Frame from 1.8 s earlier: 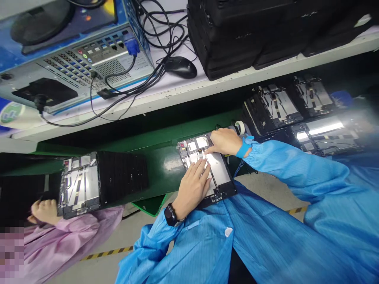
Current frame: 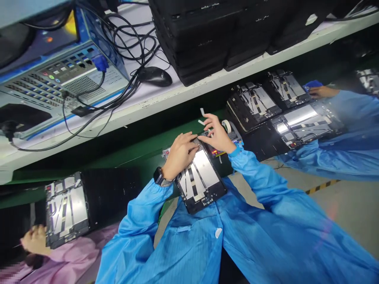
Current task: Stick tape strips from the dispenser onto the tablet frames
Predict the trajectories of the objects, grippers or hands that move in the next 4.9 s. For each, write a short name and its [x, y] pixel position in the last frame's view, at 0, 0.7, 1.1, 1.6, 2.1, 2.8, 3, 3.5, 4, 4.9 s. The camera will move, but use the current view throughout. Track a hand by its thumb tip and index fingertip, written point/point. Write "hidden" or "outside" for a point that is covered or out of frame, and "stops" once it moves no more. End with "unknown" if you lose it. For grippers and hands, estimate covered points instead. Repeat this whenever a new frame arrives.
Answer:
short white tape strip: [201, 122] [192, 133] [188, 130] [189, 141] [185, 146] stops
short white tape strip: [203, 112] [196, 118] [185, 115] [187, 112] [182, 127] [179, 125] [182, 116] [198, 114] [151, 145] [166, 163]
left hand: [196, 148]/[201, 148] [194, 147]/[193, 143] [195, 147]/[191, 141] [194, 146]/[189, 139] [195, 147]/[188, 137] [195, 146]/[188, 138] [195, 146]/[188, 137] [183, 140]/[179, 132] [170, 163]/[163, 154] [172, 161]/[162, 151]
right hand: [200, 138]/[204, 117] [200, 141]/[197, 121] [196, 146]/[187, 118] [199, 138]/[190, 115] [198, 145]/[184, 133] [197, 148]/[182, 129] [198, 145]/[187, 118] [197, 145]/[198, 118] [174, 157]/[155, 146] [184, 170]/[172, 164]

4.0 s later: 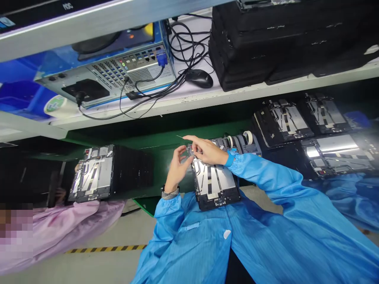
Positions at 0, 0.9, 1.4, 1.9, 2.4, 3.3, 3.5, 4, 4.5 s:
black and silver tablet frame: [214, 175] [214, 175] [214, 175] [214, 175] [214, 175] [193, 178] [191, 180] [158, 178] hidden
short white tape strip: [218, 144] [218, 144] [218, 144] [218, 144] [218, 144] [196, 155] [192, 158] hidden hidden
short white tape strip: [180, 136] [191, 155] [192, 156] [192, 154] hidden hidden hidden hidden hidden
left hand: [191, 157]/[186, 147] [193, 156]/[186, 144] [193, 155]/[196, 153] [194, 154]/[195, 152] [194, 153]/[186, 142] [166, 166]/[175, 172] [169, 164]/[171, 178] [147, 168]/[153, 173] unknown
right hand: [197, 153]/[183, 138] [205, 165]/[195, 158] [209, 153]/[195, 157] [204, 160]/[195, 155] [224, 154]/[219, 148] [211, 181]/[209, 160] [208, 183]/[207, 163] [262, 158]/[259, 159] [232, 166]/[236, 170]

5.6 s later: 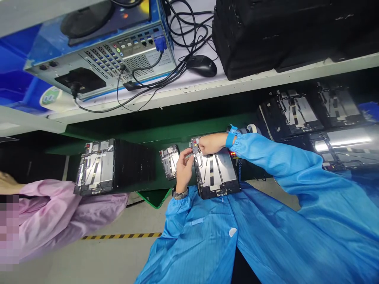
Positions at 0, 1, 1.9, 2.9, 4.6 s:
thin white tape strip: [198, 152] [205, 151] stops
left hand: [193, 155]/[192, 150] [195, 156]/[191, 148] [196, 157]/[191, 149] [195, 156]/[191, 150] [205, 153]/[188, 137]
right hand: [206, 154]/[208, 155] [213, 153]/[219, 152] [218, 152]/[219, 156] [216, 151]/[222, 152] [253, 155]/[259, 159]

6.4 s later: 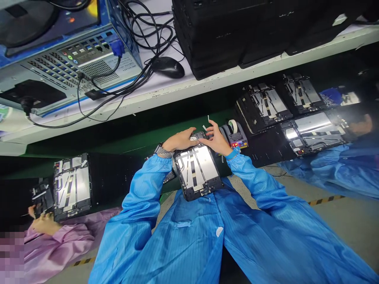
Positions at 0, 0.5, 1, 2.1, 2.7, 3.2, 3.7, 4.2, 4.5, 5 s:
short white tape strip: [204, 128] [200, 138] [196, 138] [202, 142] hidden hidden hidden hidden hidden hidden
short white tape strip: [208, 118] [194, 122] [187, 124] [205, 110] [170, 136] [163, 139] [163, 142] [161, 146] [164, 141] [166, 141]
left hand: [199, 142]/[197, 128] [199, 143]/[197, 130] [199, 143]/[197, 131] [200, 143]/[197, 131] [172, 140]/[169, 129] [175, 155]/[171, 146] [176, 155]/[172, 147] [176, 154]/[172, 147] [177, 153]/[172, 145] [178, 152]/[172, 143]
right hand: [200, 140]/[208, 120] [203, 143]/[197, 126] [202, 142]/[189, 125] [203, 133]/[204, 113] [185, 152]/[174, 137] [180, 147]/[166, 139] [182, 152]/[166, 144] [178, 147]/[164, 146] [181, 147]/[168, 142] [180, 148]/[169, 143]

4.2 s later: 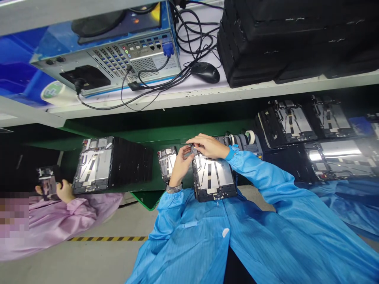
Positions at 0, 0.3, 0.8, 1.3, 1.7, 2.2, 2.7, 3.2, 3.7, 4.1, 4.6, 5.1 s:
black and silver tablet frame: [213, 170] [213, 170] [213, 170] [213, 170] [213, 170] [213, 170] [213, 170] [213, 170] [213, 170] [213, 169] [160, 167] [168, 163]
short white tape strip: [183, 143] [186, 139] [189, 139] [200, 140] [197, 146] [196, 152] [196, 153] [196, 151] [197, 149] hidden hidden hidden
left hand: [194, 154]/[190, 146] [194, 152]/[191, 144] [196, 152]/[191, 142] [197, 152]/[193, 140] [196, 152]/[193, 139] [195, 153]/[195, 146] [194, 153]/[197, 149] [195, 153]/[197, 149] [196, 151]/[197, 149] [194, 164]/[190, 152] [147, 175]/[144, 169] [160, 168]/[157, 164]
right hand: [198, 147]/[186, 144] [200, 148]/[189, 141] [200, 149]/[192, 142] [205, 157]/[200, 145] [202, 160]/[200, 148] [208, 155]/[200, 153] [210, 150]/[199, 151] [205, 158]/[197, 154] [209, 155]/[202, 150] [229, 171]/[228, 160] [240, 160]/[236, 151] [249, 173]/[248, 172]

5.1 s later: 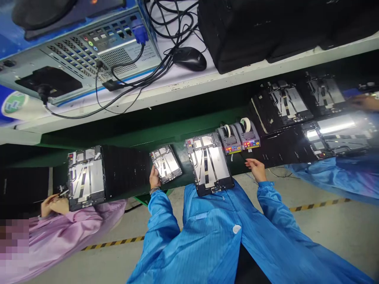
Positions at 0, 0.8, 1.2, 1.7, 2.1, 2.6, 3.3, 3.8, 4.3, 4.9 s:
thin white tape strip: [232, 157] [234, 157] [238, 156] [195, 153] [194, 154] [195, 155] [197, 155] [200, 152] stops
right hand: [248, 161]/[247, 160] [231, 156]/[233, 156] [239, 155]/[239, 158] [201, 153]/[202, 157] [199, 153]/[201, 157] [199, 152]/[201, 156] [202, 153]/[204, 155] [207, 150]/[209, 154] stops

